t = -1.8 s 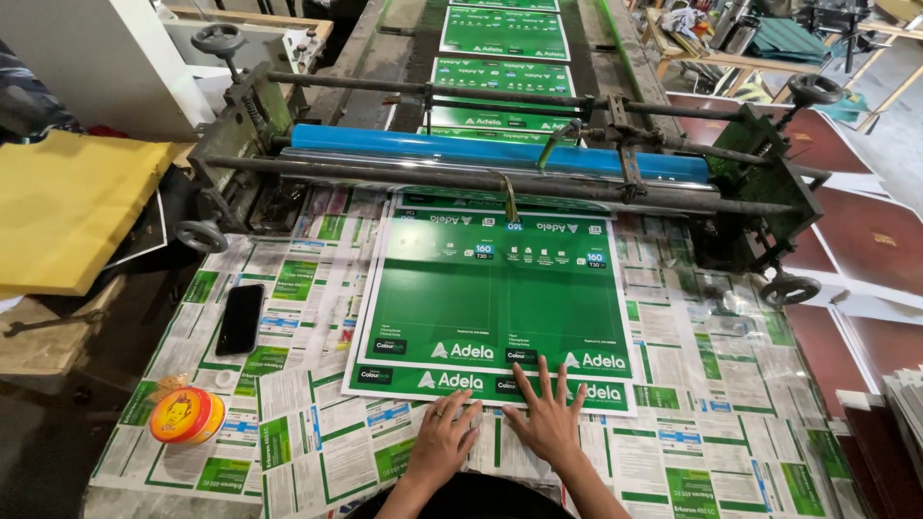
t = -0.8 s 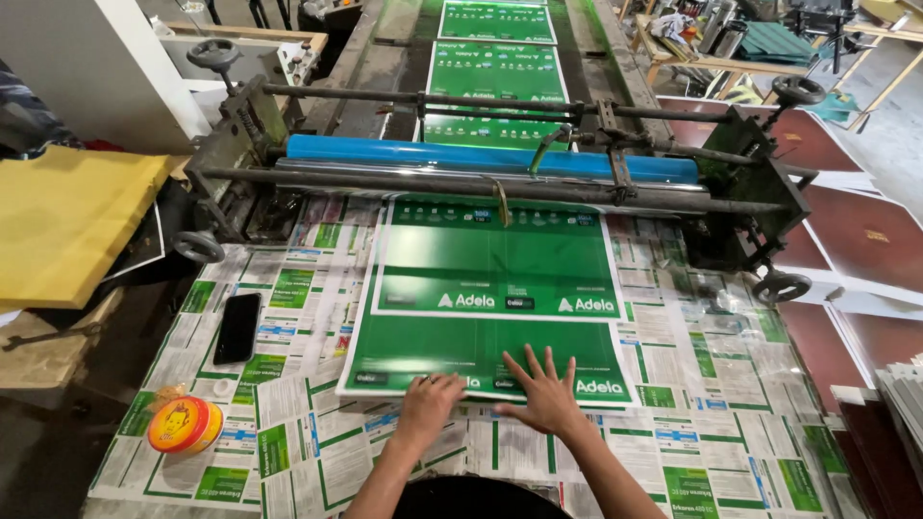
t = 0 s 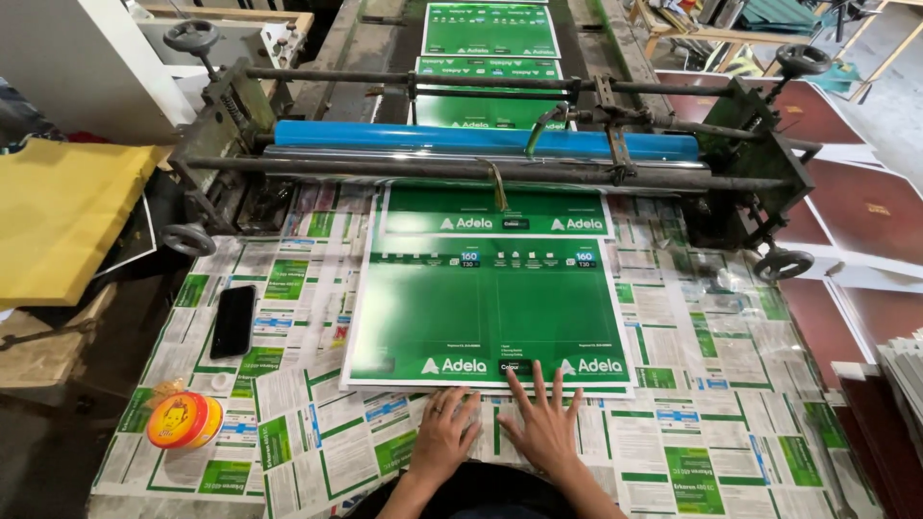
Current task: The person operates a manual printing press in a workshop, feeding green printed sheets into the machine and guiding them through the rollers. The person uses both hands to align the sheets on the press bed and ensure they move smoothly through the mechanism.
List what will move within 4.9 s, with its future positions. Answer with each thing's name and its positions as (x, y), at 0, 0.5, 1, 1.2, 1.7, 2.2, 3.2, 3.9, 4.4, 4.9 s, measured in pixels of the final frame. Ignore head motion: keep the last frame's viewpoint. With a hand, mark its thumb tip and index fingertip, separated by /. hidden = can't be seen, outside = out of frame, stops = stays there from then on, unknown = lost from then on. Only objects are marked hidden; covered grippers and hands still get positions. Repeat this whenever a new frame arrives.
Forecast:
green printed sheet: (487, 296) (493, 279) (498, 258) (501, 248) (487, 92) stops
green printed sheet: hidden (487, 370) (487, 370) (487, 370) (490, 309) (487, 301) (494, 269) (493, 208) stops
green printed sheet: hidden hidden hidden hidden hidden hidden (486, 371) (489, 328) (488, 305) (488, 286)
left hand: (479, 423)/(476, 393) (479, 424)/(475, 395) (468, 401)/(467, 373) (461, 395)/(466, 374) (484, 416)/(477, 390) (481, 423)/(476, 398) (479, 419)/(475, 395) (455, 374)/(468, 361) (484, 420)/(480, 388) (482, 416)/(479, 388)
right hand: (497, 415)/(510, 371) (504, 399)/(517, 358) (506, 377)/(519, 337) (505, 359)/(518, 320) (544, 359)/(528, 331) (503, 414)/(515, 369) (506, 386)/(521, 344) (524, 392)/(513, 351) (520, 398)/(524, 360) (502, 420)/(516, 374)

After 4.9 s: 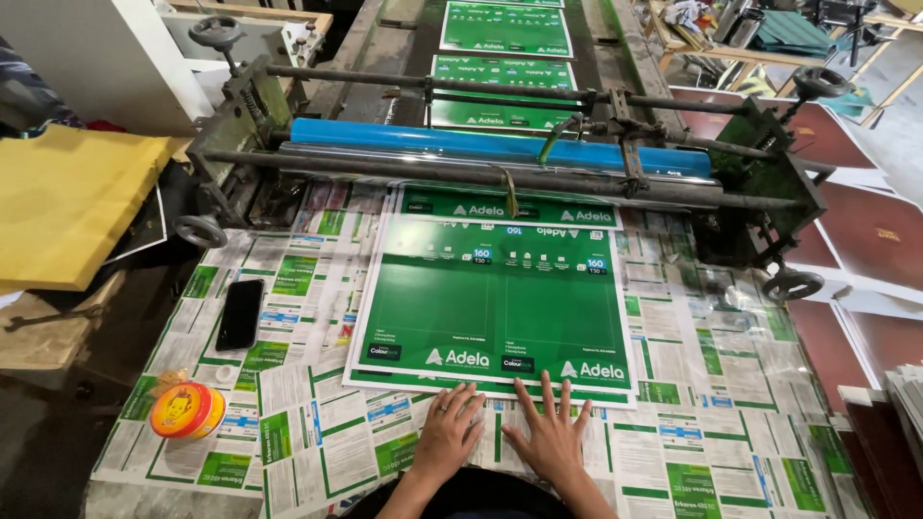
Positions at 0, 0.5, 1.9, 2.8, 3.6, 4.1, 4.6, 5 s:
green printed sheet: (495, 293) (499, 266) (512, 100) stops
green printed sheet: hidden (488, 373) (490, 302) (499, 260) (513, 113) stops
green printed sheet: hidden hidden hidden (489, 368) (489, 325) (494, 295) (501, 282) (499, 267)
left hand: (483, 423)/(481, 395) (481, 425)/(480, 396) (479, 425)/(476, 399) (477, 425)/(478, 402) (460, 393)/(465, 376) (482, 432)/(478, 403) stops
right hand: (502, 428)/(519, 382) (502, 396)/(519, 354) (500, 413)/(511, 373) (498, 387)/(512, 348) (512, 418)/(514, 368) (554, 389)/(527, 362) (506, 411)/(521, 367) (507, 395)/(521, 353)

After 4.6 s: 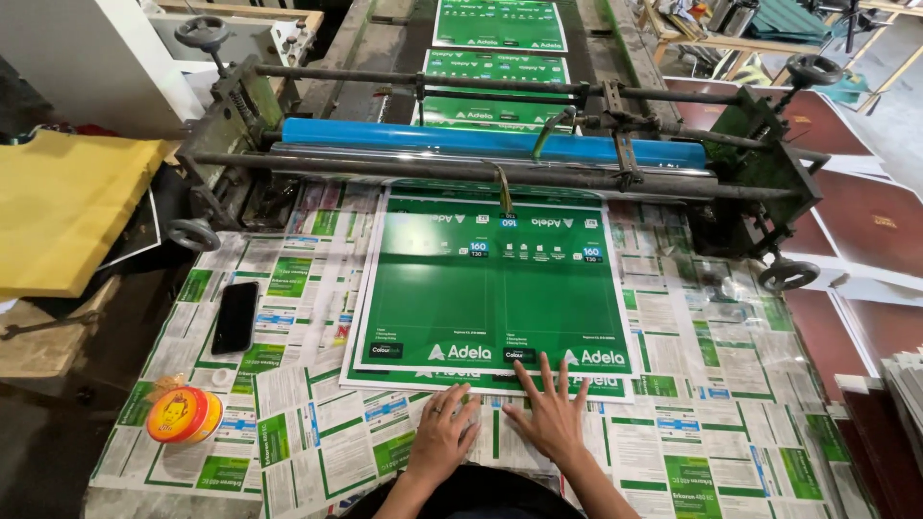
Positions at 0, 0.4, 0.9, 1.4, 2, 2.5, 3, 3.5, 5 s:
green printed sheet: (496, 278) (496, 262) (504, 243) (503, 102) stops
green printed sheet: hidden (487, 365) (487, 365) (487, 319) (488, 293) (489, 275) (494, 255) (514, 91) (514, 91)
green printed sheet: hidden hidden hidden hidden hidden (484, 371) (484, 371) (488, 328) (495, 261)
left hand: (477, 425)/(476, 397) (477, 425)/(476, 397) (472, 404)/(468, 378) (441, 376)/(462, 358) (480, 429)/(477, 392) (479, 430)/(476, 394) (469, 411)/(469, 384) (455, 380)/(462, 368) (479, 424)/(477, 396)
right hand: (503, 407)/(517, 363) (503, 391)/(517, 348) (503, 362)/(517, 322) (524, 392)/(500, 358) (492, 414)/(504, 368) (499, 406)/(513, 363) (497, 379)/(512, 339) (513, 398)/(508, 357) (493, 382)/(506, 342)

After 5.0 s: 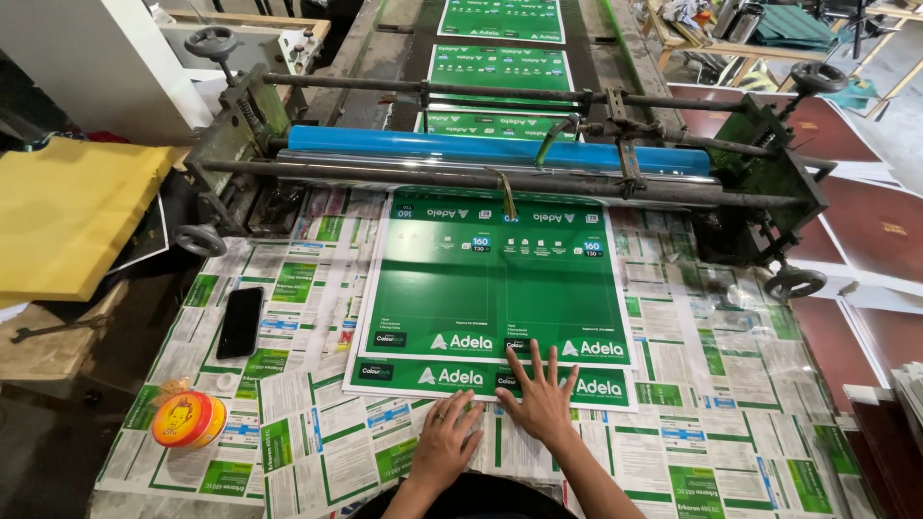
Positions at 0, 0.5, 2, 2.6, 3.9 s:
green printed sheet: (496, 270) (503, 252) (495, 124) stops
green printed sheet: (487, 379) (487, 379) (494, 283) (495, 265) (496, 197)
green printed sheet: hidden hidden (487, 379) (487, 379) (493, 297)
left hand: (482, 432)/(480, 404) (467, 404)/(462, 377) (480, 433)/(479, 405) (470, 418)/(470, 393) (478, 431)/(472, 400)
right hand: (496, 390)/(509, 349) (498, 365)/(513, 325) (495, 403)/(508, 361) (497, 381)/(508, 341) (494, 416)/(507, 373)

